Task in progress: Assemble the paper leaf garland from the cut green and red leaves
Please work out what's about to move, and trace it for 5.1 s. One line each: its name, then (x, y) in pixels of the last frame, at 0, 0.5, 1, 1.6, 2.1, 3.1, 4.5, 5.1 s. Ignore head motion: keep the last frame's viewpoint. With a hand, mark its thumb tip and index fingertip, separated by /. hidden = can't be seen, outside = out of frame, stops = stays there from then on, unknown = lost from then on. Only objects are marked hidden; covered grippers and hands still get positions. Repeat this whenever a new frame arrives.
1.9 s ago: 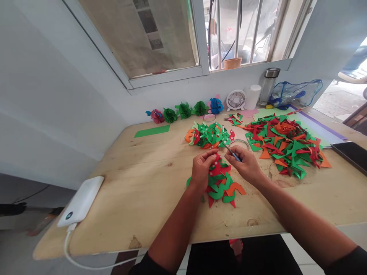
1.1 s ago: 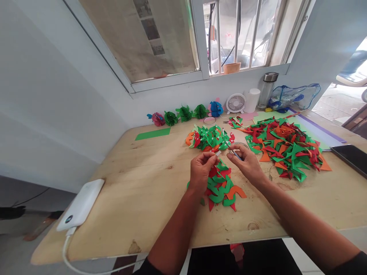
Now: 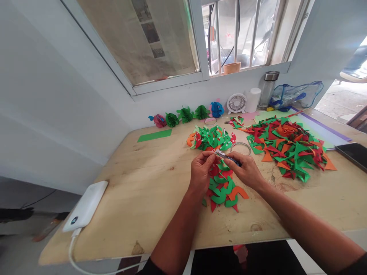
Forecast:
blue and silver utility knife: (231, 159) (230, 158) (231, 159) (236, 152) (238, 155) hidden hidden (255, 174)
left hand: (216, 155)/(215, 155) (216, 156)/(216, 156) (216, 155)/(216, 156) (215, 155)/(214, 155) (216, 157)/(214, 154) (223, 161)/(223, 159) (220, 159)/(213, 147) (214, 155)/(207, 147)
right hand: (225, 160)/(222, 161) (225, 160)/(224, 161) (225, 160)/(225, 159) (230, 154)/(233, 154) (237, 156)/(243, 156) (231, 154)/(230, 159) (229, 155)/(231, 157) (224, 164)/(226, 157)

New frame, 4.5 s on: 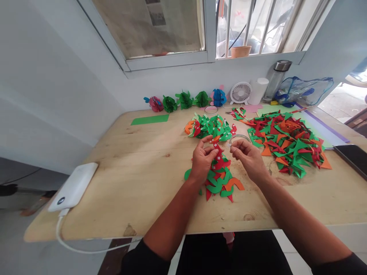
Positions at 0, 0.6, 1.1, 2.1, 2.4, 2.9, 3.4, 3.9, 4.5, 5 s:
left hand: (221, 150)/(213, 137) (215, 146)/(207, 137) (218, 146)/(209, 136) (222, 150)/(219, 145) (222, 149)/(222, 149) stops
right hand: (230, 147)/(232, 149) (224, 156)/(226, 148) (226, 156)/(226, 147) (228, 151)/(233, 143) (228, 151)/(232, 144) (227, 152)/(227, 153) (227, 152)/(226, 154) (227, 152)/(227, 154) (228, 153)/(225, 154) (229, 153)/(224, 153)

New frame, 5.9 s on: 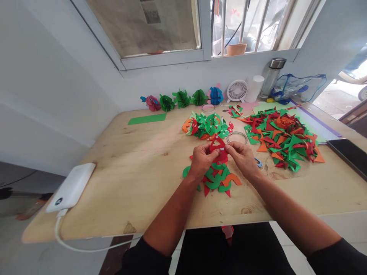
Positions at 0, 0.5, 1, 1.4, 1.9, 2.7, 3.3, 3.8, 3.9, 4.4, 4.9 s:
red paper leaf cutout: (218, 150) (219, 150) (219, 150) (219, 151) (219, 151) (218, 150) (219, 149) (220, 150) (219, 150) (222, 150) (226, 153)
left hand: (221, 150)/(222, 149) (222, 151)/(223, 149) (222, 151)/(223, 150) (223, 152)/(223, 150) (222, 152)/(223, 150) (224, 151)/(223, 148) (224, 150)/(223, 148) (223, 151)/(223, 149) (223, 150)/(223, 148) (219, 144)/(221, 148) (229, 154)/(226, 157)

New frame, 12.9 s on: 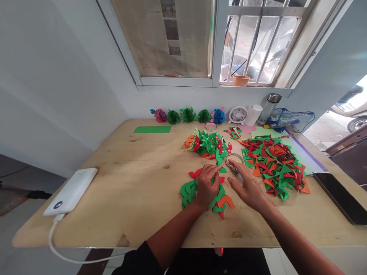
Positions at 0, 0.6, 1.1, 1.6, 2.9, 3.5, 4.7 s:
green paper leaf cutout: (220, 161) (219, 165) (223, 166) (220, 168) (220, 176) (224, 171) (228, 170)
left hand: (217, 174)/(224, 166) (217, 173)/(223, 167) (213, 170)/(212, 160) (216, 168)/(214, 161) (217, 167)/(217, 173) (224, 175)/(218, 158) (215, 171)/(219, 168)
right hand: (230, 178)/(228, 161) (222, 176)/(219, 163) (229, 167)/(225, 168) (226, 170)/(222, 170) (223, 175)/(220, 180) (228, 171)/(225, 177) (231, 168)/(229, 175)

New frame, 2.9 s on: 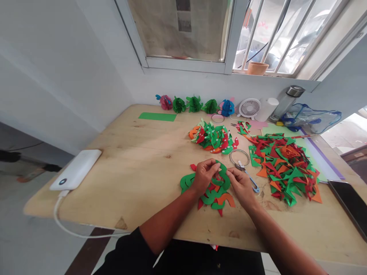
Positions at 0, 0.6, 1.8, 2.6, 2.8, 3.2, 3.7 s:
blue and silver utility knife: (253, 184) (253, 184) (253, 184) (253, 184) (253, 184) (253, 184) (247, 178)
green paper leaf cutout: (223, 174) (228, 169) (232, 168) (225, 168) (225, 166) (220, 169) (233, 188)
left hand: (221, 165)/(220, 171) (228, 174)/(223, 155) (218, 168)/(223, 165) (227, 172)/(221, 155) (226, 170)/(225, 164) (224, 167)/(221, 168) (235, 192)/(240, 192)
right hand: (226, 173)/(222, 178) (232, 170)/(228, 175) (236, 167)/(233, 173) (231, 170)/(227, 175) (231, 170)/(226, 175) (229, 172)/(222, 173) (249, 166)/(244, 164)

